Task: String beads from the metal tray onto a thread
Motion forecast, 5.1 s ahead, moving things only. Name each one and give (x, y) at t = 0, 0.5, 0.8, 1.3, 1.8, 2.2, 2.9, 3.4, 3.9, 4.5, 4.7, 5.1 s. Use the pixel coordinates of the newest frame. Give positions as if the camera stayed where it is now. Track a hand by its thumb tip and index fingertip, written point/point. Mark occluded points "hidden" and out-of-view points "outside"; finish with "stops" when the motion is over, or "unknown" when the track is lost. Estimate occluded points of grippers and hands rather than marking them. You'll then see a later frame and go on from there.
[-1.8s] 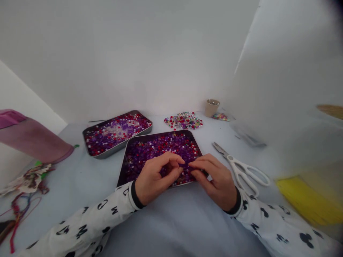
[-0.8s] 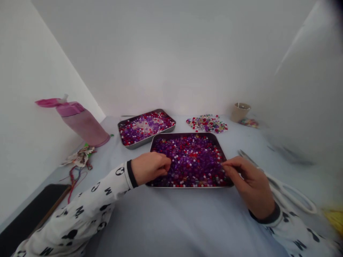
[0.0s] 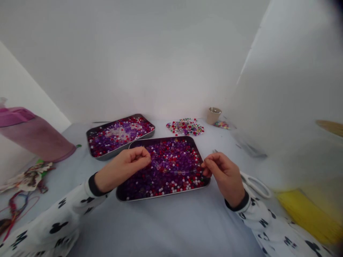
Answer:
clear thread with purple beads: (177, 171) (177, 171) (173, 177) (167, 168) (166, 167) (166, 168) (167, 168) (168, 166) stops
left hand: (152, 160)/(148, 164) (154, 155)/(149, 160) (164, 155)/(159, 158) (171, 161)/(167, 165) (170, 161)/(164, 164) (169, 162)/(165, 165) (169, 165)/(165, 166) (169, 165)/(167, 165) (169, 166)/(166, 165) (168, 169)/(165, 167) (167, 167)/(165, 167) (167, 165)/(167, 166)
right hand: (207, 161)/(205, 162) (207, 163)/(205, 165) (190, 174)/(189, 178) (172, 156)/(171, 160) (166, 156)/(171, 159) (167, 156)/(171, 159) (168, 156)/(171, 159) (170, 155)/(171, 160) (168, 155)/(171, 159) (166, 157)/(169, 160) (168, 156)/(171, 160) (168, 154)/(171, 159)

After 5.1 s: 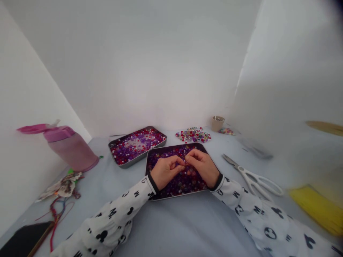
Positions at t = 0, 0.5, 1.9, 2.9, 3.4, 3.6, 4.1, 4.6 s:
right hand: (185, 157)/(188, 161) (184, 159)/(187, 163) (185, 159)/(186, 163) (185, 158)/(188, 164) (184, 159)/(188, 166) (185, 158)/(185, 162) (185, 164)/(185, 162) (185, 166)/(183, 171)

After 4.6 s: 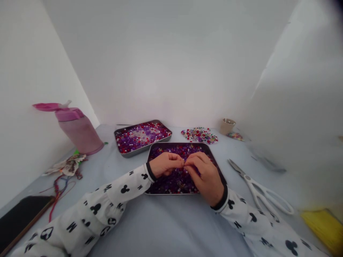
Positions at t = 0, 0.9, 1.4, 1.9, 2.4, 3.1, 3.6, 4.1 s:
left hand: (187, 164)/(181, 166) (186, 158)/(184, 160) (184, 157)/(184, 160) (184, 159)/(187, 161) (186, 157)/(185, 154) (184, 156)/(178, 152) (185, 155)/(182, 157) (184, 155)/(181, 156)
right hand: (188, 165)/(185, 169) (196, 161)/(194, 165) (195, 159)/(194, 165) (193, 159)/(191, 161) (192, 160)/(191, 163) (189, 164)/(188, 165) (189, 163)/(188, 166) (187, 166)/(186, 167)

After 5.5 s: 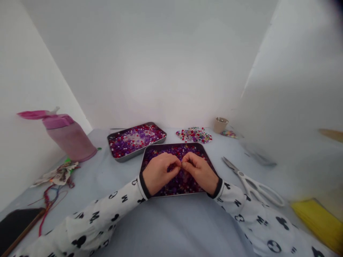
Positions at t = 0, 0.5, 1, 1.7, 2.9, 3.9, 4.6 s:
left hand: (178, 167)/(181, 169) (180, 167)/(182, 168) (179, 167)/(182, 170) (179, 168)/(178, 160) (182, 168)/(181, 169) (181, 166)/(178, 167) (178, 171)/(183, 168)

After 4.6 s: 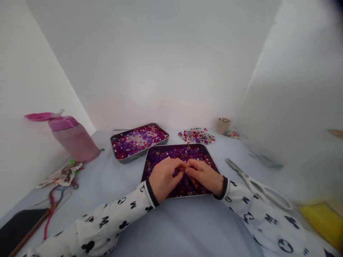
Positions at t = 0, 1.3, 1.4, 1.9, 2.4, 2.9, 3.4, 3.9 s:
left hand: (181, 172)/(186, 169) (181, 172)/(185, 174) (182, 173)/(184, 174) (182, 175)/(183, 176) (183, 172)/(184, 173) stops
right hand: (184, 171)/(188, 174) (186, 170)/(187, 175) (187, 170)/(187, 175) (186, 172)/(188, 175) (186, 172)/(188, 174) (187, 172)/(188, 174) (187, 169)/(189, 171) (190, 166)/(189, 170)

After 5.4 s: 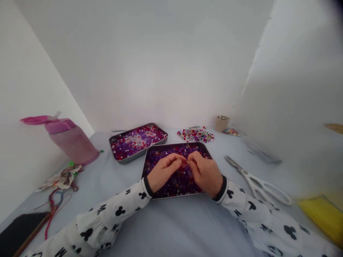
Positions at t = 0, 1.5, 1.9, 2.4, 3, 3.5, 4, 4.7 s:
left hand: (183, 161)/(186, 161) (186, 168)/(184, 171) (185, 168)/(184, 171) (185, 173)/(186, 168) (183, 164)/(182, 165) (185, 166)/(183, 169) (185, 167)/(183, 170) (185, 164)/(183, 167)

